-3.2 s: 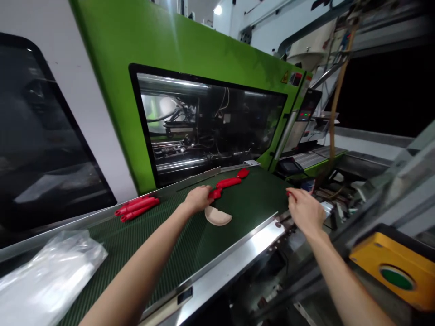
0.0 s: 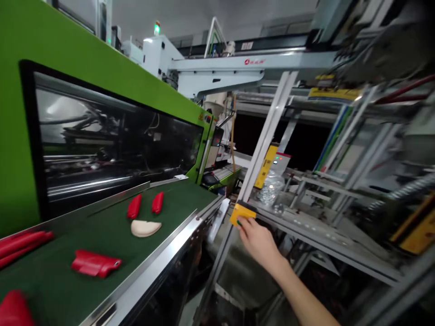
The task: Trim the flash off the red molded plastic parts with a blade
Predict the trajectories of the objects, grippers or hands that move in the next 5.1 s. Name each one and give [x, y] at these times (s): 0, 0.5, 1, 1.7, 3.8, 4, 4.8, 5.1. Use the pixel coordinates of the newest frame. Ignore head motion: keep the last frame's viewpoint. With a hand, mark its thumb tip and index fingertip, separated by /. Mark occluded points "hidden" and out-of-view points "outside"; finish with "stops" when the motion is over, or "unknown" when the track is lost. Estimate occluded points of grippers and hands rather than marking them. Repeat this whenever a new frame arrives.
red molded plastic part: [14, 310] [14, 310] [14, 310] outside hidden hidden hidden hidden
red molded plastic part: [95, 264] [95, 264] [95, 264] [90, 273] [61, 304] [80, 293] stops
trimming knife with pale handle: [101, 319] [101, 319] [101, 319] [101, 319] [101, 319] outside hidden hidden
right hand: [241, 226]/[241, 217] [238, 224]/[239, 221] [192, 247]/[186, 243] [93, 277]/[100, 268] [67, 297]/[70, 289] outside outside unknown

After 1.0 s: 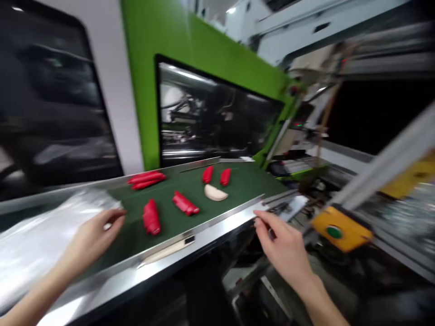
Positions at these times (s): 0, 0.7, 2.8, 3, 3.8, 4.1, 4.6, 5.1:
red molded plastic part: [151, 217] [143, 217] outside outside outside outside outside outside
red molded plastic part: [185, 204] [179, 207] [165, 217] [173, 216] stops
trimming knife with pale handle: [167, 251] [167, 251] [167, 251] [142, 277] hidden hidden hidden hidden
left hand: [123, 217]/[123, 216] [159, 222]/[153, 215] outside outside unknown
right hand: [257, 224]/[250, 217] [181, 210]/[183, 206] [168, 215]/[169, 211] [168, 261]/[156, 258] [165, 322]/[142, 316] outside outside outside

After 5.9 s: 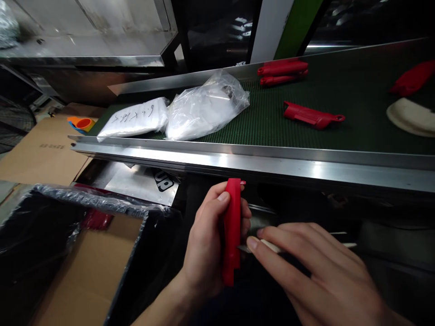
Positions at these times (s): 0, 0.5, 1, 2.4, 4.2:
red molded plastic part: [232, 231] [227, 217] [243, 244] [240, 258] [220, 223]
trimming knife with pale handle: [272, 246] [251, 259] [303, 192] [268, 208] hidden
left hand: [229, 192]/[243, 190] [222, 181]/[233, 181] [280, 248]/[263, 231] [262, 241]/[269, 224] [221, 191]/[233, 185]
right hand: [284, 261]/[251, 249] [283, 266]/[258, 252] [279, 200]/[272, 179] [289, 230]/[272, 210] [284, 264]/[263, 253]

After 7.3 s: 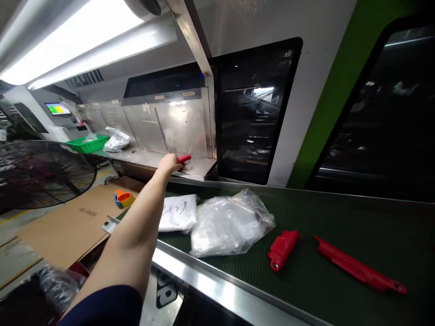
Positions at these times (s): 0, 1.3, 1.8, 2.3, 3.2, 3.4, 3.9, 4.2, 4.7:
red molded plastic part: [358, 268] [368, 265] [368, 262] [416, 271] hidden hidden hidden outside outside
left hand: [181, 162]/[176, 159] [349, 247]/[323, 233] [372, 250]/[352, 225] outside/[394, 237] outside outside outside outside outside

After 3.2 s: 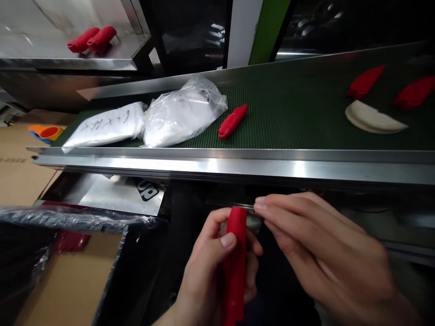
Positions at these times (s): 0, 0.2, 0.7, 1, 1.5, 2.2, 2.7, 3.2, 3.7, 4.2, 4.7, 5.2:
red molded plastic part: [235, 264] [235, 266] [233, 265] [228, 253] [222, 229] [221, 229] [230, 258] [230, 255] [228, 254] [231, 259] [229, 261] [228, 267]
trimming knife with pale handle: [250, 208] [248, 209] [250, 214] [263, 237] [260, 261] [296, 275] [284, 231] [281, 213] [256, 215] hidden hidden hidden
left hand: [232, 230]/[244, 219] [233, 231]/[246, 223] [231, 228]/[243, 220] [225, 218]/[234, 210] [216, 202]/[224, 195] [215, 200]/[222, 191] [249, 246]/[253, 229] [259, 242]/[247, 220] [257, 242]/[242, 220] [262, 251]/[255, 225] [258, 248]/[261, 221] [247, 253]/[263, 234]
right hand: [280, 229]/[257, 212] [279, 230]/[257, 216] [276, 236]/[253, 222] [277, 254]/[246, 243] [260, 280]/[233, 266] [257, 268]/[250, 233] [242, 229]/[248, 229] [272, 218]/[270, 194] [272, 233]/[258, 212] [282, 228]/[270, 207] [279, 235]/[265, 220] [280, 220]/[269, 207]

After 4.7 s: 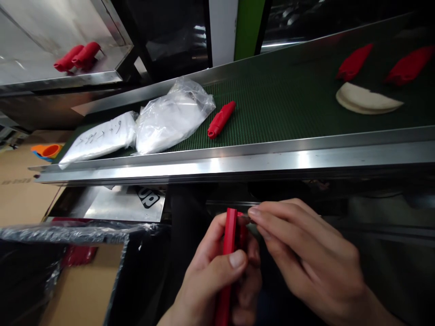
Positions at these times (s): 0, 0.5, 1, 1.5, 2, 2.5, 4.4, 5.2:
red molded plastic part: [227, 263] [226, 270] [227, 285] [228, 287] [204, 245] [183, 228] hidden [229, 227]
trimming knife with pale handle: hidden hidden [272, 216] [272, 218] [277, 218] [296, 166] [259, 158] [259, 158]
left hand: [245, 248]/[249, 219] [232, 255]/[252, 233] [219, 244]/[252, 256] [220, 248]/[257, 270] [200, 209]/[223, 200] [178, 198]/[192, 182] unknown
right hand: [271, 232]/[252, 218] [272, 216]/[256, 204] [269, 233]/[248, 223] [272, 234]/[252, 226] [275, 239]/[263, 226] [262, 174]/[247, 165] [164, 121]/[173, 132] [237, 237]/[235, 224]

